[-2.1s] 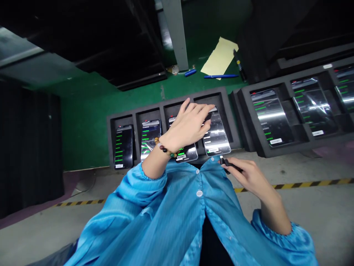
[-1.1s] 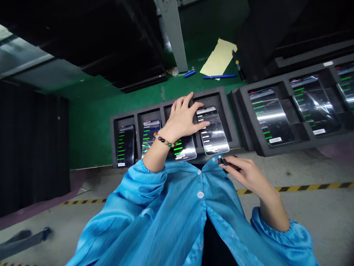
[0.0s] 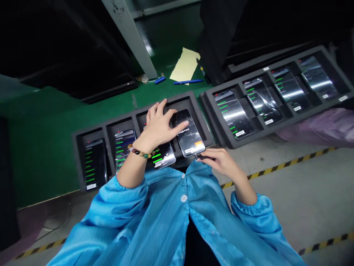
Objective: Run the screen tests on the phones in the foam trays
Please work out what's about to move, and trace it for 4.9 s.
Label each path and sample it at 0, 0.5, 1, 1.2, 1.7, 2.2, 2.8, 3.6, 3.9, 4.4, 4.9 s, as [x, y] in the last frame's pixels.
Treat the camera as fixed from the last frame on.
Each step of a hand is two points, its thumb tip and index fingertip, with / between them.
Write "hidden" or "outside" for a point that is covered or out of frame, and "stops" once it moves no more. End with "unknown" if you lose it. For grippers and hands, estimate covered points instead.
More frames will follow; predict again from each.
short black adapter cable: hidden hidden hidden hidden [176, 181] [174, 173] [174, 173] [173, 174] [173, 173] [172, 171] [174, 170]
left hand: [188, 124]/[178, 114] [166, 117]/[164, 111] [159, 127]/[162, 119] [153, 127]/[156, 119] [159, 142]/[156, 125] [155, 138]/[154, 123] [157, 144]/[155, 125] [149, 137]/[152, 123] [148, 136]/[153, 123] [150, 135]/[154, 124] [142, 135]/[147, 122]
right hand: [200, 159]/[198, 162] [224, 151]/[212, 148] [213, 161]/[211, 153] [231, 171]/[224, 163] [175, 184]/[172, 183] [173, 177]/[171, 174] [173, 175]/[174, 173] [172, 178]/[172, 176] [173, 177]/[172, 175] [171, 175]/[173, 173] [185, 179]/[178, 167]

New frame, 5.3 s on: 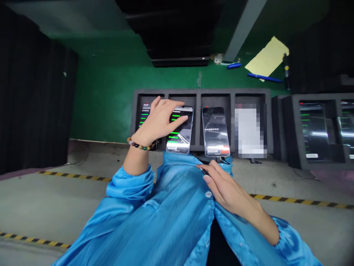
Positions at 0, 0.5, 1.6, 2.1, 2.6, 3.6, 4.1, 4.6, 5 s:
blue pen: [264, 78] [264, 78] [264, 78] [264, 78] [264, 78] [308, 165] [295, 163] stops
short black adapter cable: [205, 171] [185, 168] [184, 166] [184, 166] [184, 163] stops
left hand: [186, 118]/[186, 106] [180, 123]/[181, 106] [177, 130]/[179, 111] [178, 130]/[179, 110] [173, 121]/[174, 104] [115, 109]/[127, 111] stops
right hand: [204, 178]/[197, 170] [177, 172]/[185, 174] [176, 169]/[185, 172] [176, 168]/[185, 172] [185, 162]/[191, 158] [269, 145]/[283, 155] [265, 144]/[277, 159] [265, 145]/[277, 159] [267, 145]/[280, 161]

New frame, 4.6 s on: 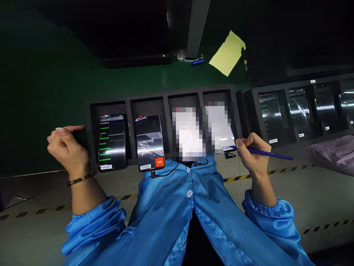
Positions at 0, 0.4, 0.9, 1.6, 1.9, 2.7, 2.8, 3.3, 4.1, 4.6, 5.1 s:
blue pen: [261, 152] [262, 153] [222, 167] [220, 165] [221, 166] [164, 184] [165, 183] [168, 183] [242, 65] [240, 73] [240, 73]
left hand: [57, 132]/[85, 129] [57, 131]/[84, 126] [61, 131]/[87, 130] [61, 131]/[87, 131] [62, 131]/[88, 131] [69, 130]/[88, 132] [69, 130]/[88, 132] [64, 131]/[89, 132] [69, 131]/[88, 131] [121, 152]/[120, 145] [143, 157]/[151, 150]
right hand: [236, 140]/[248, 151] [237, 141]/[250, 153] [203, 155]/[213, 162] [203, 154]/[213, 161] [202, 156]/[213, 163] [157, 174]/[162, 178] [158, 174]/[162, 179] [160, 171]/[165, 177] [236, 70]/[236, 67] [245, 147]/[238, 142] [240, 148]/[232, 140]

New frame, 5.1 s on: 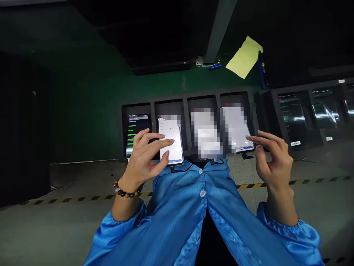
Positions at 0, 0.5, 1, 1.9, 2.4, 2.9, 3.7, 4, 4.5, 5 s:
left hand: [166, 152]/[173, 145] [169, 174]/[179, 166] [167, 174]/[179, 165] [166, 167]/[175, 158] [171, 160]/[178, 146] [150, 150]/[154, 138] [121, 141]/[131, 130] [121, 136]/[134, 129] [118, 136]/[131, 125] [122, 146]/[133, 143]
right hand: [259, 147]/[251, 140] [258, 143]/[250, 134] [228, 147]/[218, 136] [260, 157]/[254, 149] [257, 144]/[249, 135] [258, 145]/[253, 135] [226, 153]/[223, 141] [224, 165]/[225, 163] [211, 164]/[219, 161] [212, 164]/[218, 162]

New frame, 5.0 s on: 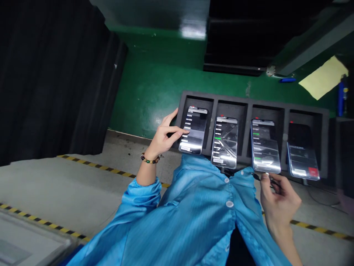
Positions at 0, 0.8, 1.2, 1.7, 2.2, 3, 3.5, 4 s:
short black adapter cable: [307, 184] [307, 184] [307, 184] [307, 184] [307, 184] [307, 184] [307, 184] [300, 169]
short black adapter cable: [265, 180] [198, 175] [190, 160] [190, 157] [190, 156] [192, 155] [192, 155] [192, 145]
gray foam tray: [246, 136] [246, 136] [246, 136] [246, 136] [246, 136] [245, 133] [248, 127] [248, 121]
smartphone: [194, 131] [194, 130] [194, 131] [193, 130] [191, 128] [194, 128] [197, 123] [194, 116]
smartphone: [225, 142] [225, 142] [225, 142] [225, 142] [225, 142] [223, 140] [226, 137] [226, 126]
smartphone: [265, 146] [265, 146] [265, 146] [265, 146] [265, 146] [265, 144] [265, 141] [265, 131]
smartphone: [303, 151] [303, 151] [303, 151] [303, 151] [303, 151] [307, 151] [308, 145] [302, 134]
left hand: [183, 131]/[187, 131] [190, 115]/[186, 103] [193, 106]/[194, 107] [193, 107]/[193, 107] [189, 102]/[192, 105] [185, 109]/[184, 100] [186, 104]/[181, 95] [213, 148]/[209, 146]
right hand: [261, 176]/[263, 177] [198, 177]/[194, 175] [188, 165]/[189, 164] [187, 161]/[191, 164] [188, 162]/[191, 160] [347, 124]/[339, 120] outside/[338, 135] [311, 166]/[315, 164]

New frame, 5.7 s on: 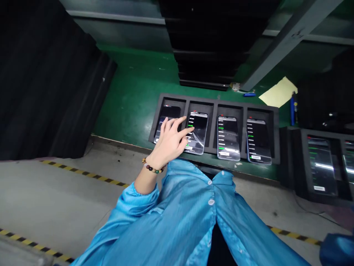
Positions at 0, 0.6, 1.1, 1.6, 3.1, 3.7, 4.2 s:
left hand: [184, 137]/[194, 130] [152, 133]/[159, 124] [156, 129]/[158, 120] [155, 115]/[157, 109] [156, 118]/[156, 111] [159, 113]/[159, 106] [144, 123]/[145, 133]

